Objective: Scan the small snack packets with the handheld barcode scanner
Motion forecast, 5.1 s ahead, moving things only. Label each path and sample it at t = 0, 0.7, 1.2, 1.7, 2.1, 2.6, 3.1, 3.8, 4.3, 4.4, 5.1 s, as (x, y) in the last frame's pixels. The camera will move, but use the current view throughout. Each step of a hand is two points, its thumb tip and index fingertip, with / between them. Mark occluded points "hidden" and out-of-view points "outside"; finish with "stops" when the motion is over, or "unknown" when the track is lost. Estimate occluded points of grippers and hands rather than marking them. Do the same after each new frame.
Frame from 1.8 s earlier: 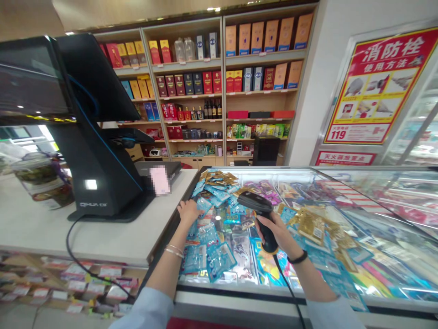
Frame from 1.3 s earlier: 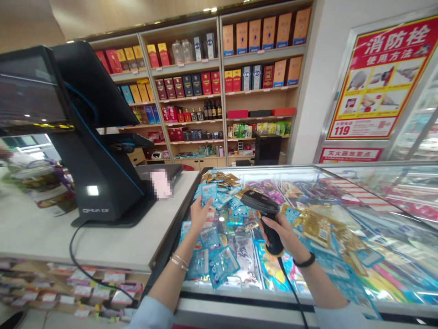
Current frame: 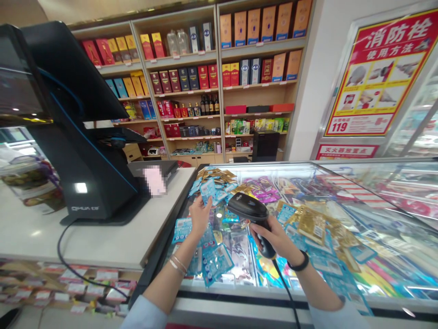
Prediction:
black handheld barcode scanner: (255, 218) (257, 215) (283, 217) (369, 224) (375, 238) (373, 236) (306, 218) (257, 210) (259, 209) (260, 208) (261, 216)
small blue snack packet: (207, 190) (205, 190) (208, 190) (284, 191) (298, 221) (298, 224) hidden hidden hidden hidden hidden
small blue snack packet: (181, 230) (181, 230) (181, 230) (181, 230) (181, 230) (181, 230) (181, 230) (185, 227) (200, 204) (206, 200) (205, 192)
left hand: (212, 197)/(211, 194) (209, 196)/(209, 194) (214, 196)/(212, 194) (289, 201)/(282, 192) (297, 223)/(288, 212) (292, 216)/(289, 207) (211, 202)/(212, 199) (183, 238)/(181, 217) (203, 212)/(197, 195) (209, 208)/(203, 190) (209, 199)/(196, 181)
right hand: (250, 225)/(252, 231) (254, 221)/(253, 225) (279, 222)/(280, 229) (362, 224)/(355, 227) (369, 233)/(366, 245) (364, 235)/(360, 241) (301, 220)/(301, 227) (253, 212)/(254, 215) (255, 212)/(256, 215) (256, 212)/(255, 214) (256, 223)/(255, 228)

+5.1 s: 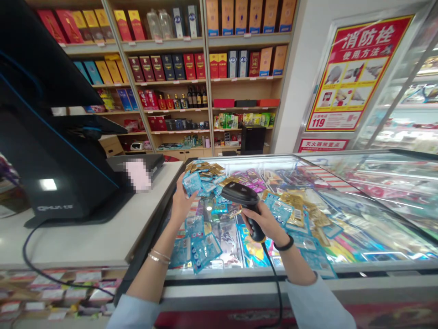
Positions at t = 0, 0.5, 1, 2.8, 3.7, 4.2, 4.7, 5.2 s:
black handheld barcode scanner: (246, 204) (246, 206) (246, 205) (352, 209) (341, 215) (319, 198) (261, 191) (237, 193)
small blue snack packet: (192, 184) (190, 183) (199, 185) (289, 203) (291, 208) hidden hidden hidden
left hand: (197, 191)/(184, 174) (196, 191)/(182, 174) (200, 193)/(186, 177) (288, 210)/(283, 198) (288, 213)/(282, 201) (257, 188)/(253, 179) (183, 218)/(176, 219) (201, 237)/(192, 227)
right hand: (242, 210)/(241, 215) (240, 212)/(242, 218) (241, 210)/(240, 214) (349, 208)/(339, 208) (335, 214)/(330, 216) (313, 199)/(311, 204) (255, 192)/(256, 198) (232, 195)/(234, 198)

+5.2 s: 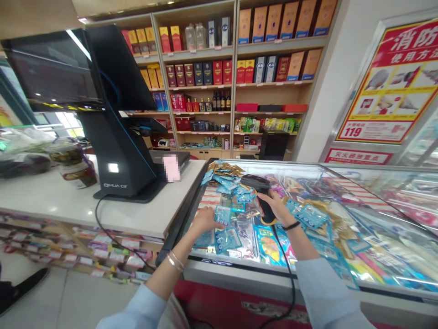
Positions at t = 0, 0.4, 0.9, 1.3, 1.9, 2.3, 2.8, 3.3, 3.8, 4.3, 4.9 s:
black handheld barcode scanner: (261, 192) (264, 193) (261, 197) (269, 195) (271, 197) (269, 198) (269, 197) (263, 196) (325, 214) (372, 239) (376, 239)
small blue snack packet: (222, 216) (226, 196) (216, 182) (214, 180) (212, 180) (212, 180) (212, 180) (215, 180) (248, 187) (301, 206) (297, 211)
left hand: (221, 228)/(214, 218) (225, 205)/(221, 200) (219, 189)/(217, 186) (217, 186)/(214, 182) (216, 186)/(213, 183) (216, 186)/(214, 184) (216, 186)/(214, 183) (218, 186)/(216, 186) (250, 195)/(247, 189) (302, 214)/(298, 201) (292, 214)/(293, 209)
right hand: (256, 194)/(257, 197) (260, 193)/(258, 195) (257, 200)/(257, 204) (265, 199)/(265, 203) (267, 200)/(268, 208) (266, 202)/(266, 209) (266, 202)/(267, 211) (260, 200)/(259, 203) (320, 215)/(319, 220) (365, 234)/(363, 245) (369, 237)/(363, 240)

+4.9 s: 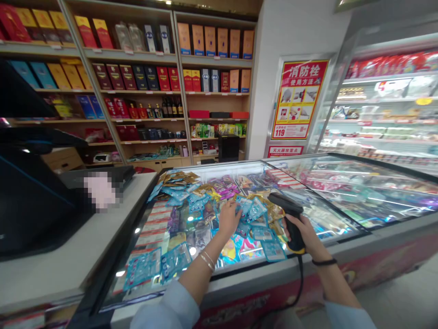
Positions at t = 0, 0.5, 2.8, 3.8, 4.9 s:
black handheld barcode scanner: (289, 215) (289, 216) (213, 202) (215, 204) (228, 200)
small blue snack packet: hidden hidden (169, 196) (159, 188) (169, 197)
left hand: (239, 210)/(241, 205) (239, 207)/(239, 204) (167, 195)/(163, 197) (151, 188)/(149, 191) (163, 196)/(158, 196)
right hand: (285, 215)/(284, 218) (284, 216)/(283, 220) (209, 204)/(210, 208) (211, 209)/(213, 214) (224, 200)/(226, 205)

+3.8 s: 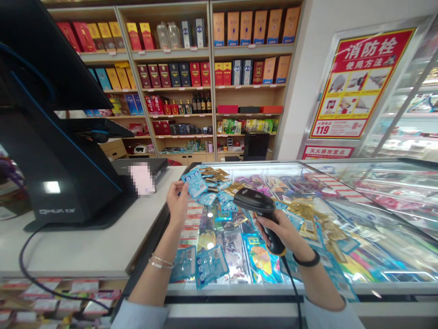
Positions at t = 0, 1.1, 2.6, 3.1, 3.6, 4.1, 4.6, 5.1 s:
black handheld barcode scanner: (261, 211) (278, 208) (380, 219) (284, 210) (270, 199) (266, 205) (266, 210) (263, 209)
small blue snack packet: (195, 183) (202, 193) hidden hidden hidden hidden hidden hidden
small blue snack packet: (211, 265) (211, 265) (211, 265) (212, 263) (212, 202) (204, 189) (202, 191) (208, 193)
left hand: (188, 183)/(185, 185) (196, 191)/(191, 191) (249, 194)/(247, 189) (207, 267)/(203, 247) (213, 208)/(207, 206) (206, 195)/(202, 197) (206, 194)/(201, 197) (212, 196)/(207, 198)
right hand: (257, 217)/(257, 222) (275, 209)/(274, 213) (379, 219)/(360, 217) (282, 210)/(278, 214) (266, 198)/(265, 208) (262, 207)/(259, 211) (264, 215)/(260, 218) (263, 213)/(261, 218)

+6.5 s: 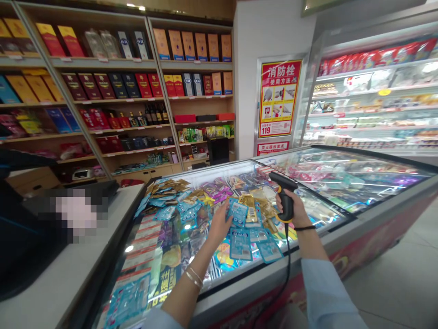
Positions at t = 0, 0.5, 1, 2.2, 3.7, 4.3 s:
black handheld barcode scanner: (285, 191) (281, 195) (277, 197) (199, 214) (201, 218) (202, 215)
small blue snack packet: hidden hidden hidden (164, 215) (151, 200) (163, 206)
left hand: (232, 215)/(232, 202) (238, 219)/(236, 211) (236, 217)/(235, 210) (167, 216)/(155, 217) (151, 202)/(146, 200) (162, 205)/(158, 205)
right hand: (283, 190)/(278, 191) (278, 194)/(274, 195) (275, 195)/(271, 197) (193, 219)/(194, 217) (196, 222)/(204, 231) (199, 218)/(204, 225)

